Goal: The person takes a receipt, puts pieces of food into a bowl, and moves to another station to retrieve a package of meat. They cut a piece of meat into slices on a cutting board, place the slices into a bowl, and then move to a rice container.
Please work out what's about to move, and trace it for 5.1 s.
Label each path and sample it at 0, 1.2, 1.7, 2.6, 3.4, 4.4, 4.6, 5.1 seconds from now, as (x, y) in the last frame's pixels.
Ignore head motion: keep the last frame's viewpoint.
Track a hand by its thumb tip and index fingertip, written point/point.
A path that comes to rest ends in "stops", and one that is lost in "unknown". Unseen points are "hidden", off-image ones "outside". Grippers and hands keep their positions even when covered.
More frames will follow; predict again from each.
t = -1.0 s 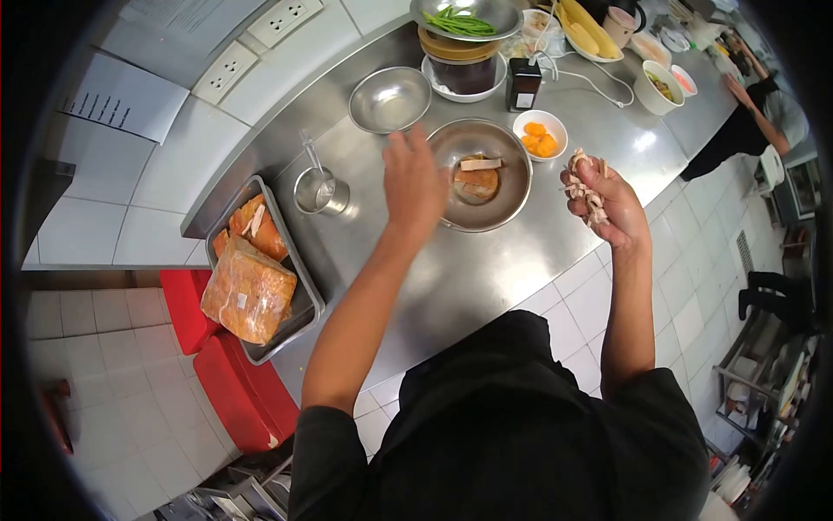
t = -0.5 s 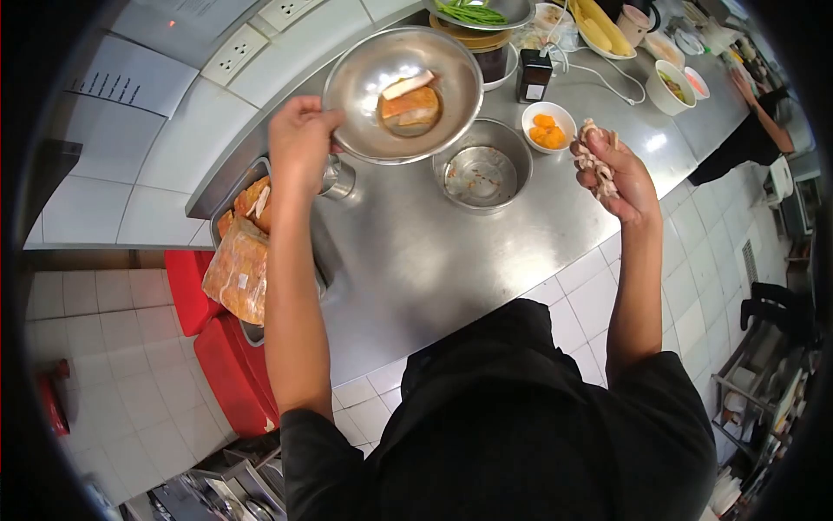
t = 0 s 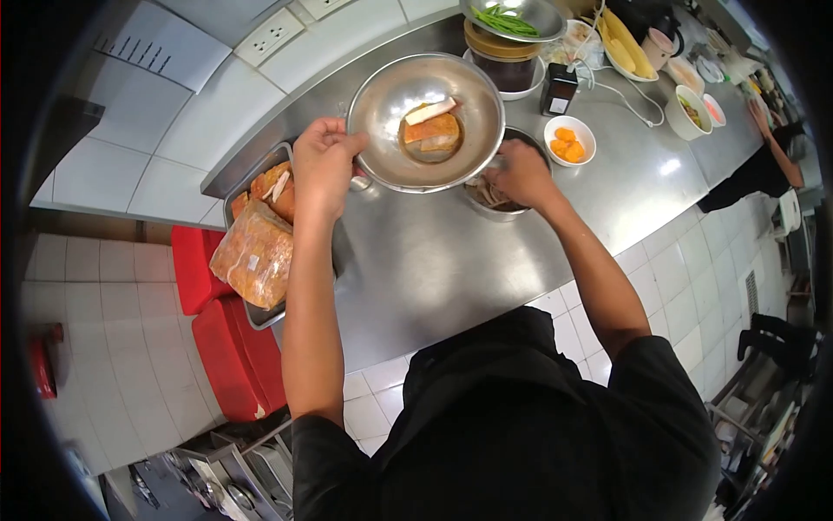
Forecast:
steel bowl with pork pieces: (426, 122) (405, 198) (382, 214) (382, 214) (382, 214) hidden hidden hidden
plastic-wrapped slab of meat: (255, 254) (255, 254) (255, 254) (243, 269) (254, 252) stops
left hand: (364, 130)/(354, 125) (370, 227)/(358, 230) (329, 280)/(334, 277) (258, 355)/(256, 346) (236, 358)/(237, 351) outside outside outside
right hand: (490, 161)/(494, 149) (477, 195)/(471, 189) (462, 256)/(457, 251) (260, 268)/(255, 264) (255, 350)/(247, 344) (318, 503)/(319, 499) (320, 509)/(322, 504) (303, 487)/(305, 483)

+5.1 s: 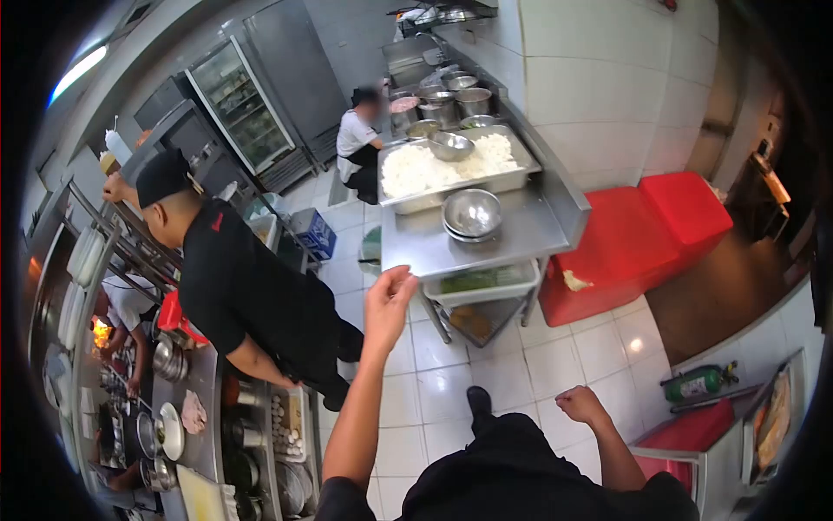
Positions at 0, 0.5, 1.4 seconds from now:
left hand: (412, 279)/(409, 271) (328, 207)/(328, 206) (331, 241)/(331, 244)
right hand: (558, 401)/(556, 400) (477, 264)/(479, 266) (437, 126)/(440, 125)

